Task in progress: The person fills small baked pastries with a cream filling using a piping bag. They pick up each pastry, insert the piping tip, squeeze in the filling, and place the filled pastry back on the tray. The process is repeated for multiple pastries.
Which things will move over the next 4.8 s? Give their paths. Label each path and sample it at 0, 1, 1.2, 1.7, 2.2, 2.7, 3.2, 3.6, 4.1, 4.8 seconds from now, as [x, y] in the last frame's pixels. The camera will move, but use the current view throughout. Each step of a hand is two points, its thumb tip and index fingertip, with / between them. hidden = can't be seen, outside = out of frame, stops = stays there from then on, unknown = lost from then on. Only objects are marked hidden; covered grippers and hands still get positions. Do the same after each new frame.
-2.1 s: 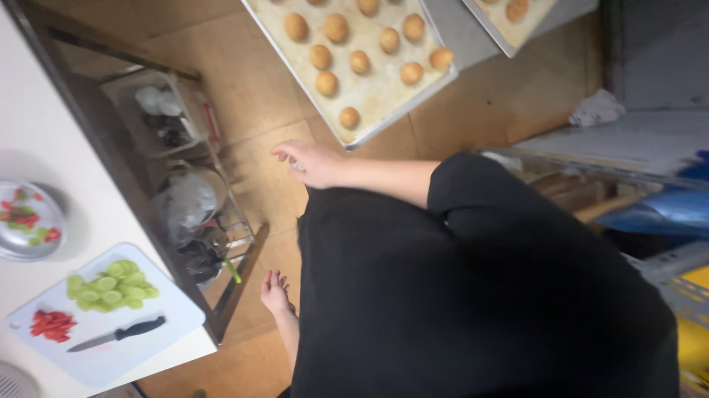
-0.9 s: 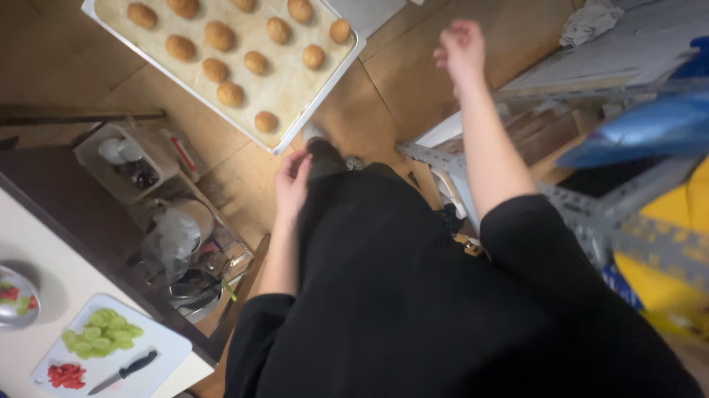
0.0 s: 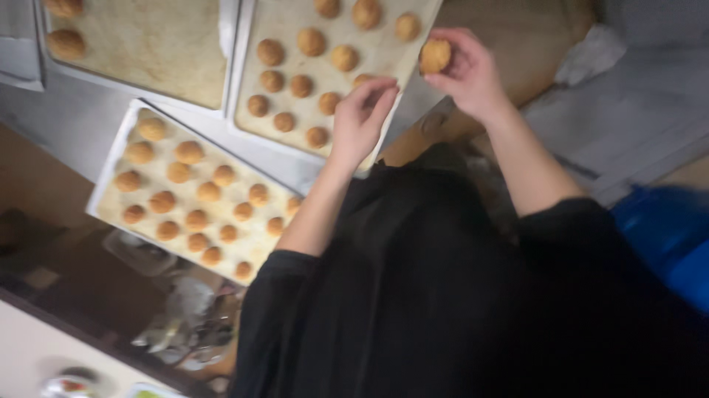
small golden pastry: [435, 55] outside outside outside outside outside outside outside outside outside
left hand: [394, 97]/[394, 85] outside outside outside outside outside outside outside outside outside
right hand: [430, 81]/[438, 38] outside outside outside outside outside outside outside outside outside

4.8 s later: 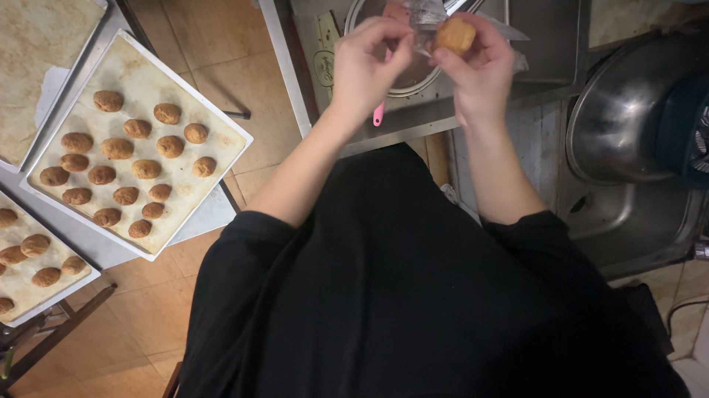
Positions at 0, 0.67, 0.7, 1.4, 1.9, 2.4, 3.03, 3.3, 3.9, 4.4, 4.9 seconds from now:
small golden pastry: [454, 35] [451, 45] [451, 44] [445, 55] [440, 57] [450, 50] [447, 59] [447, 60] [454, 60] [462, 68] [313, 137]
left hand: [412, 42]/[411, 33] [425, 60]/[424, 49] [425, 59]/[423, 49] [419, 51]/[419, 44] [421, 58]/[418, 53] [424, 55]/[424, 45] [425, 56]/[423, 49] [427, 57]/[425, 49] [409, 53]/[415, 39] [401, 80]/[411, 51] [260, 208]/[252, 198]
right hand: [438, 55]/[455, 19] [436, 65]/[455, 21] [435, 65]/[455, 20] [429, 79]/[446, 34] [430, 70]/[440, 39] [436, 67]/[451, 29] [441, 73]/[444, 42] [439, 72]/[442, 42] [441, 78]/[459, 38] [449, 88]/[471, 46] [320, 143]/[312, 117]

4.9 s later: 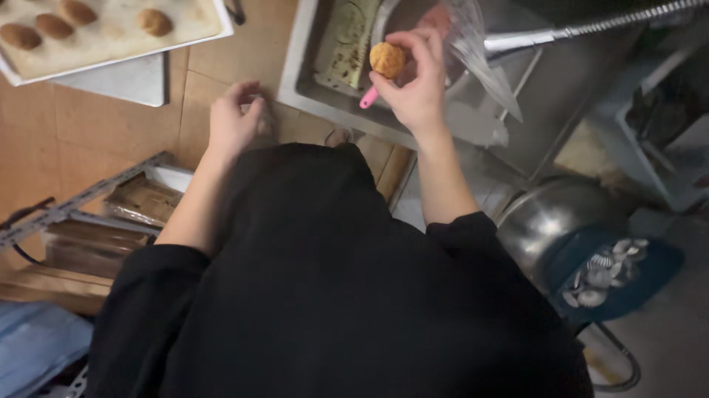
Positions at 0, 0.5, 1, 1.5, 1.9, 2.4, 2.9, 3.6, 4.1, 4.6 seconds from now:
small golden pastry: [387, 60] [188, 43] outside outside stops
left hand: [259, 99]/[256, 83] [125, 87]/[138, 89] [25, 57]/[22, 49] outside outside outside outside outside/[422, 0] outside [426, 10]/outside
right hand: [375, 75]/[393, 43] [192, 54]/[194, 26] [137, 13]/outside [217, 66]/[224, 38] [163, 40]/[165, 23] [54, 17]/outside [274, 35]/[277, 28] [418, 37]/[416, 35] [431, 36]/[435, 19] [432, 25]/[428, 26]

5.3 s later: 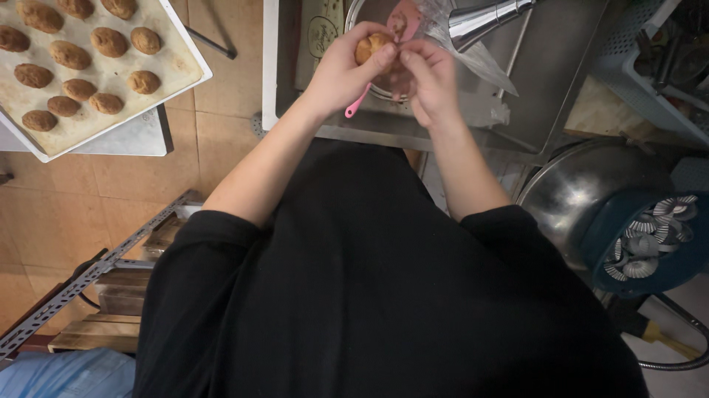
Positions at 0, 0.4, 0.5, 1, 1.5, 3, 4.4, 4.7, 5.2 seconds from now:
golden-brown pastry: [374, 50] [379, 51] [379, 53] [375, 58] [379, 57] [384, 61] [380, 57] [380, 55] [372, 51]
left hand: [394, 51]/[392, 37] [401, 71]/[394, 24] [402, 80]/[397, 24] [398, 84]/[396, 25] [397, 86]/[391, 21] [398, 95]/[399, 40] [402, 95]/[395, 31] [399, 93]/[394, 29] [373, 81]/[387, 28]
right hand: [406, 52]/[399, 50] [410, 51]/[403, 51] [408, 53]/[402, 54] [411, 55]/[405, 54] [409, 58]/[405, 56] [404, 64]/[402, 68] [397, 68]/[399, 65] [402, 68]/[404, 67] [419, 54]/[420, 40]

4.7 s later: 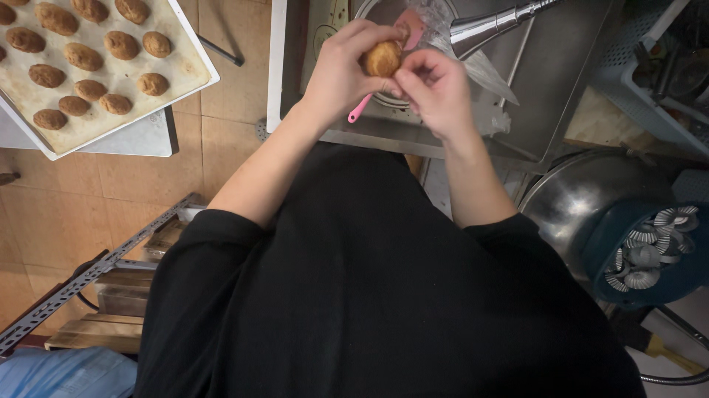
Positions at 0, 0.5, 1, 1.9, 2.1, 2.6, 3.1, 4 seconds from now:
golden-brown pastry: [382, 59] [374, 54] [378, 70] [378, 86] [374, 77] [379, 86] [375, 82] [297, 83]
left hand: [401, 96]/[396, 33] [375, 83]/[389, 32] [383, 90]/[396, 52] [381, 99]/[397, 69] [378, 79]/[396, 54] [384, 66]/[401, 72] [372, 65]/[400, 62] [306, 105]/[296, 59]
right hand: [404, 71]/[406, 71] [421, 58]/[422, 44] [400, 72]/[402, 64] [401, 84]/[409, 78] [400, 77]/[405, 70] [397, 75]/[401, 69] [415, 62]/[415, 60] [398, 51]/[397, 53]

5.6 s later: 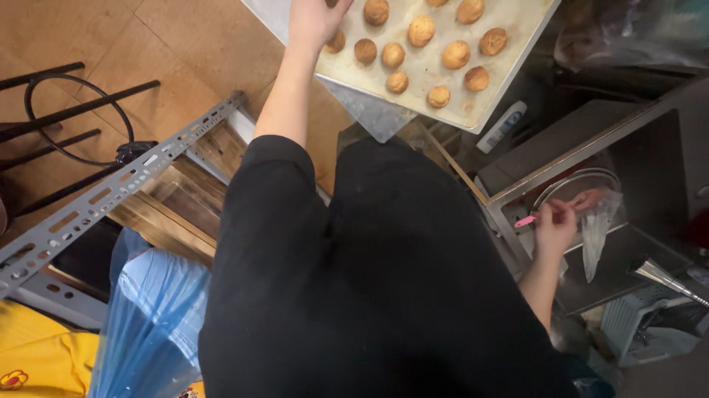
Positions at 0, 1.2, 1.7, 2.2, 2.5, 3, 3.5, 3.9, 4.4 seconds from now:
golden-brown pastry: [331, 2] hidden hidden hidden outside stops
round golden-brown pastry: [476, 78] [476, 78] [476, 78] [476, 78] [476, 78] [476, 78] [476, 78] [497, 73] [609, 159]
right hand: [545, 204]/[552, 199] [537, 196]/[549, 192] [537, 201]/[547, 198] [547, 207]/[539, 205] [564, 205]/[552, 209] [539, 168]/[541, 165] [450, 61]/[480, 34] [471, 86]/[492, 54] [529, 154]/[571, 120]

